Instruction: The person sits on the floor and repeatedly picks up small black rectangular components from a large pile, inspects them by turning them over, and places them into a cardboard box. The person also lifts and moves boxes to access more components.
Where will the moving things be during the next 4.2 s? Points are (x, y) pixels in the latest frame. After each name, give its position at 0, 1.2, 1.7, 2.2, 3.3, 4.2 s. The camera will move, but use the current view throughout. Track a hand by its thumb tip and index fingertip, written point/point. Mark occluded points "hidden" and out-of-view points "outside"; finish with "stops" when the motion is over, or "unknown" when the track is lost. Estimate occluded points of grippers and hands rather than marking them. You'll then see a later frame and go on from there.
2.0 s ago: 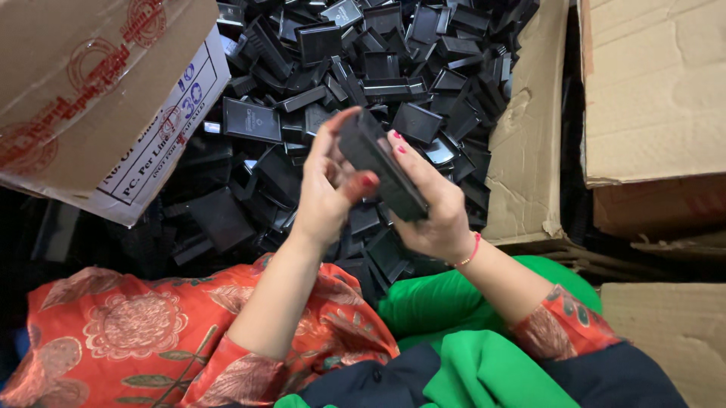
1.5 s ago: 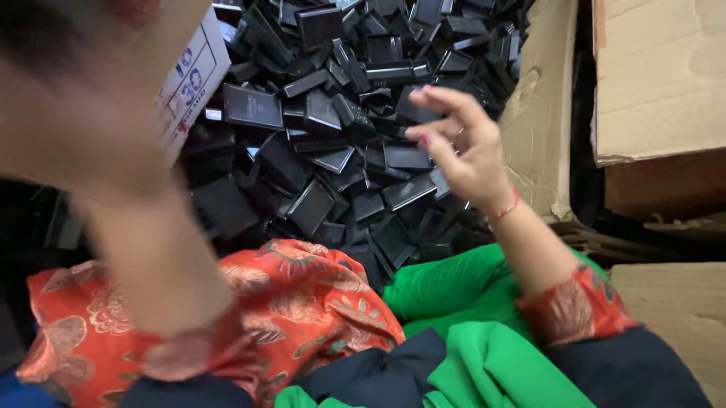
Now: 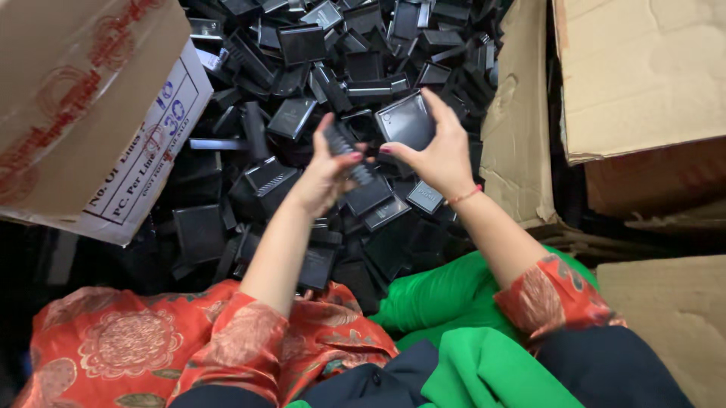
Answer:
black ribbed plastic case half: (347, 153) (357, 137) (344, 172) hidden hidden hidden
black plastic case half: (405, 122) (376, 136) (356, 163) hidden hidden hidden
black plastic case half: hidden hidden hidden hidden (476, 84) (390, 125)
left hand: (356, 158)/(331, 120) (382, 179)/(347, 94) (347, 193)/(275, 133) (256, 97)/(227, 59) (374, 173)/(374, 160) (384, 157)/(362, 75)
right hand: (386, 147)/(418, 94) (393, 185)/(382, 128) (382, 187)/(374, 145) (377, 191)/(368, 160) (491, 89)/(482, 91) (402, 152)/(398, 99)

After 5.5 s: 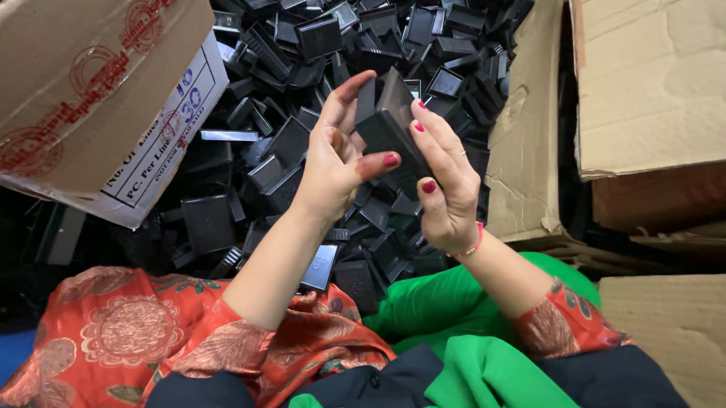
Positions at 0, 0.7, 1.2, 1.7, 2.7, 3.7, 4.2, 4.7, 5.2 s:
black plastic case half: (402, 127) (400, 133) (385, 152) hidden hidden hidden hidden hidden hidden
black ribbed plastic case half: (379, 130) (378, 131) (380, 155) hidden hidden hidden hidden hidden hidden
black plastic case half: hidden hidden hidden hidden (307, 109) (298, 110) (367, 133) (377, 148) hidden
black ribbed plastic case half: hidden hidden hidden (401, 133) (415, 127) (365, 150) (390, 131) (382, 142) hidden
left hand: (393, 166)/(369, 74) (390, 171)/(364, 77) (395, 175)/(341, 107) unknown
right hand: (430, 176)/(421, 123) (426, 185)/(416, 130) (406, 183)/(407, 141) (405, 173)/(413, 148) (424, 136)/(427, 114) (378, 163)/(367, 135) (414, 166)/(401, 117) (391, 181)/(389, 134) (393, 165)/(394, 132)

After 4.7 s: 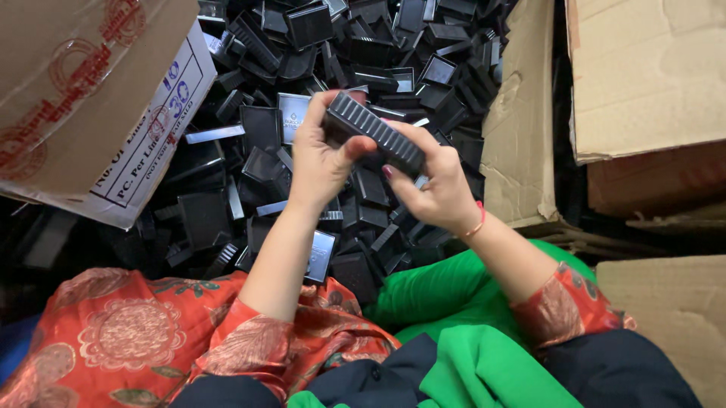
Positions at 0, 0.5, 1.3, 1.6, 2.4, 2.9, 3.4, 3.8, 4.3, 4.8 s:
black plastic case half: hidden hidden hidden hidden (365, 80) (395, 78) (392, 97) (393, 99) (341, 116) hidden
black plastic case half: hidden hidden hidden (367, 188) (408, 95) (407, 123) (413, 95) (410, 100) (352, 111) hidden
right hand: (388, 172)/(384, 124) (388, 155)/(389, 122) (364, 210)/(377, 184) (374, 211)/(379, 193) (398, 124)/(415, 86) (394, 165)/(416, 91) (426, 143)/(426, 86) (421, 161)/(424, 87) (408, 147)/(417, 100) (368, 216)/(352, 192)

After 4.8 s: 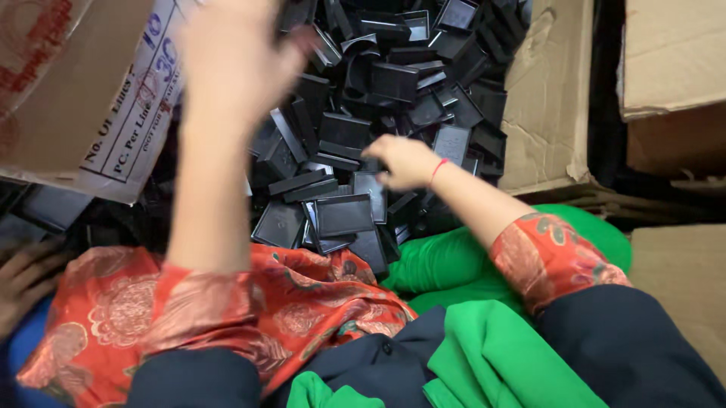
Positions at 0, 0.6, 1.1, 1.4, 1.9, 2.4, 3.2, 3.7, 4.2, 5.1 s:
black plastic case half: hidden (368, 179) (380, 104) (404, 35) (411, 35) (380, 42) hidden hidden hidden hidden
black ribbed plastic case half: hidden hidden (342, 169) (351, 150) (325, 74) (365, 47) hidden hidden hidden hidden
black ribbed plastic case half: hidden hidden hidden hidden hidden hidden (383, 174) (370, 176) (357, 115) (387, 64)
black plastic case half: hidden hidden hidden hidden hidden hidden hidden hidden (322, 84) (371, 68)
left hand: (318, 83)/(297, 29) (327, 211)/(325, 196) (345, 216)/(348, 180) (349, 153)/(349, 116) (312, 53)/(328, 55) (382, 84)/(346, 7) unknown
right hand: (380, 181)/(362, 156) (396, 213)/(375, 181) (388, 112)/(388, 79) (444, 43)/(414, 43) (446, 41)/(419, 25) (409, 87)/(399, 30) (392, 103)/(394, 51) (372, 195)/(374, 163) (369, 120)/(355, 107) (399, 98)/(399, 30)

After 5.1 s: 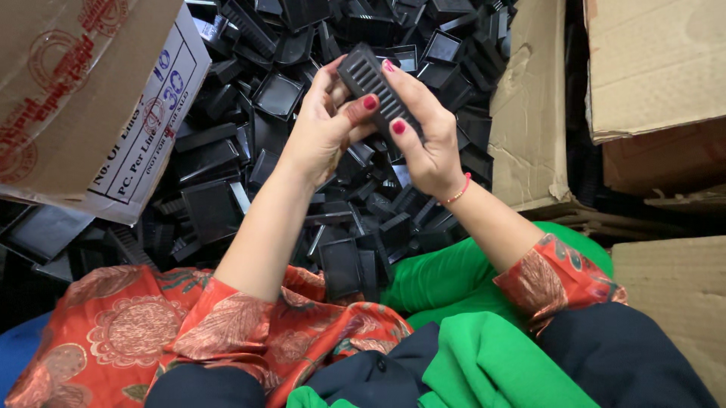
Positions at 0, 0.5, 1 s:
black ribbed plastic case half: (380, 96) (350, 100) hidden
black plastic case half: (365, 100) (347, 105) hidden
left hand: (368, 99)/(354, 57) (350, 133)/(283, 78) (302, 84)/(289, 51)
right hand: (392, 126)/(390, 68) (373, 161)/(376, 96) (368, 191)/(368, 171)

